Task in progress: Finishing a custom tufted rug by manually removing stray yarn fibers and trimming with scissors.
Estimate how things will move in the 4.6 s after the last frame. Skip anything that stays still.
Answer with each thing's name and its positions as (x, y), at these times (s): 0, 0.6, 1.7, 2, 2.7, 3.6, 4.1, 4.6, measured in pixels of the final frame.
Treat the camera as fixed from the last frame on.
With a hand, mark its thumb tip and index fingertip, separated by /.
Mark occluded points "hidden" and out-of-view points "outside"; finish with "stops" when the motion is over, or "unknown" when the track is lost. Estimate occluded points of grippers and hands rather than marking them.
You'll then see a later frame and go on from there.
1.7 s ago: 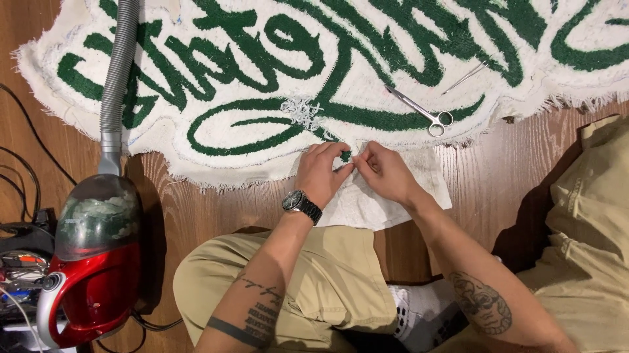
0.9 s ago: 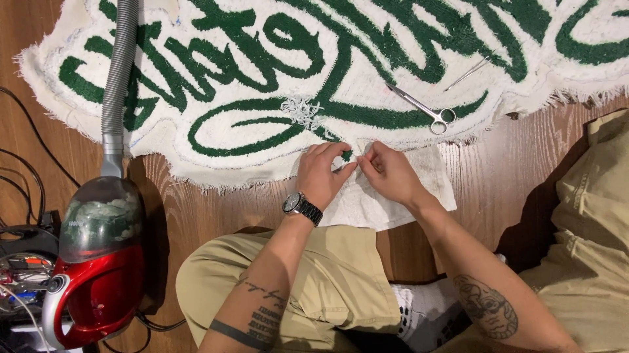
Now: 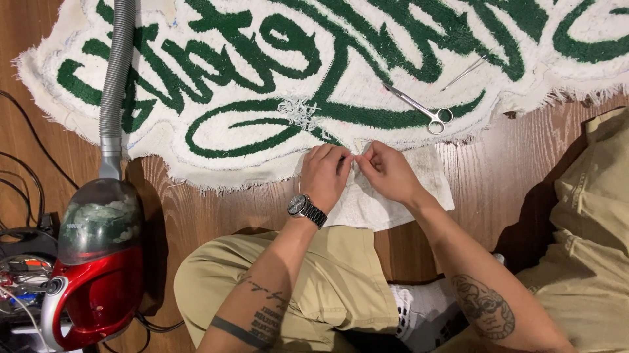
white yarn strand: hidden hidden hidden hidden (350, 158) (325, 148) hidden hidden
left hand: (352, 159)/(347, 158) (336, 147)/(338, 150) (349, 167)/(344, 151) (348, 167)/(344, 151) (351, 163)/(346, 159) (330, 149)/(330, 137) (347, 163)/(348, 156) (346, 165)/(348, 152)

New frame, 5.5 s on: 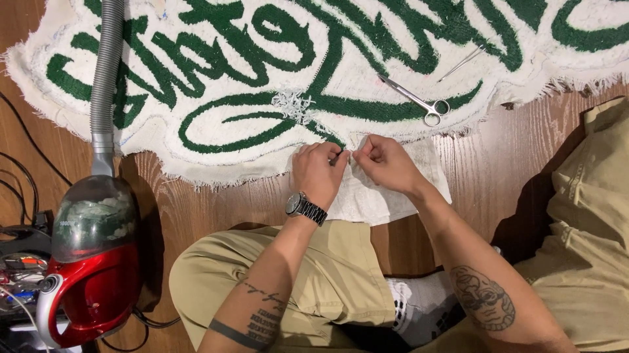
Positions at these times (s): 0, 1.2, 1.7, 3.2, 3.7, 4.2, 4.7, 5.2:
left hand: (346, 153)/(339, 154) (342, 157)/(341, 147) (343, 148)/(342, 154) (343, 161)/(339, 140) (345, 161)/(341, 139) (342, 150)/(341, 152) (312, 134)/(315, 124) (340, 159)/(337, 141)

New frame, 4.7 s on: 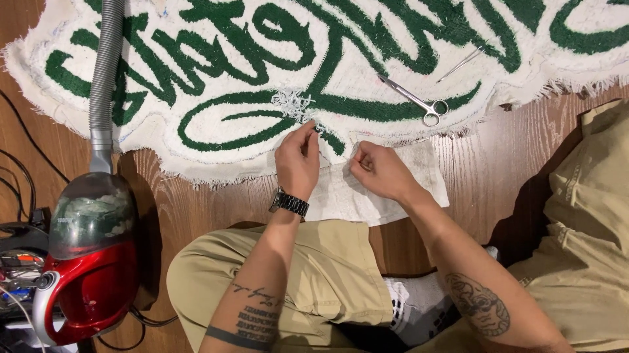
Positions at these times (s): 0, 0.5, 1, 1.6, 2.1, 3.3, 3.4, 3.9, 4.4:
left hand: (310, 135)/(313, 125) (338, 160)/(335, 142) (340, 162)/(336, 144) (340, 164)/(340, 146) (337, 158)/(337, 158) (337, 164)/(336, 144) stops

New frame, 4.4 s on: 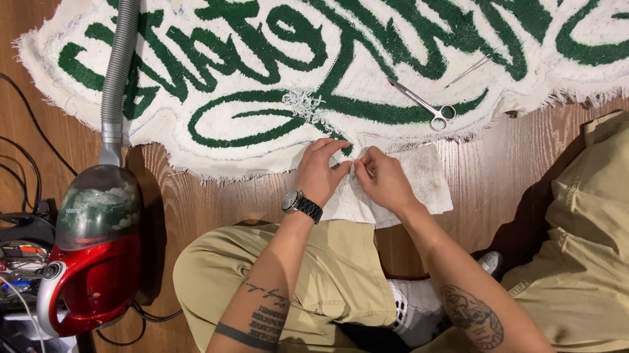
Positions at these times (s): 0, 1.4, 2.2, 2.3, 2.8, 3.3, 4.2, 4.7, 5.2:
left hand: (349, 163)/(348, 144) (349, 162)/(348, 143) (348, 153)/(347, 159) (348, 154)/(346, 160) (341, 146)/(339, 149) (340, 158)/(344, 151) (346, 163)/(344, 152) stops

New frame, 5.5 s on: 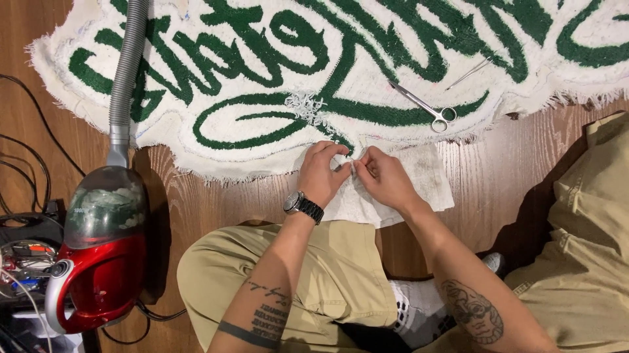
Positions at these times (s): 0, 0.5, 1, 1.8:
left hand: (347, 166)/(346, 154) (347, 165)/(346, 153) (349, 165)/(347, 154) (341, 148)/(341, 151)

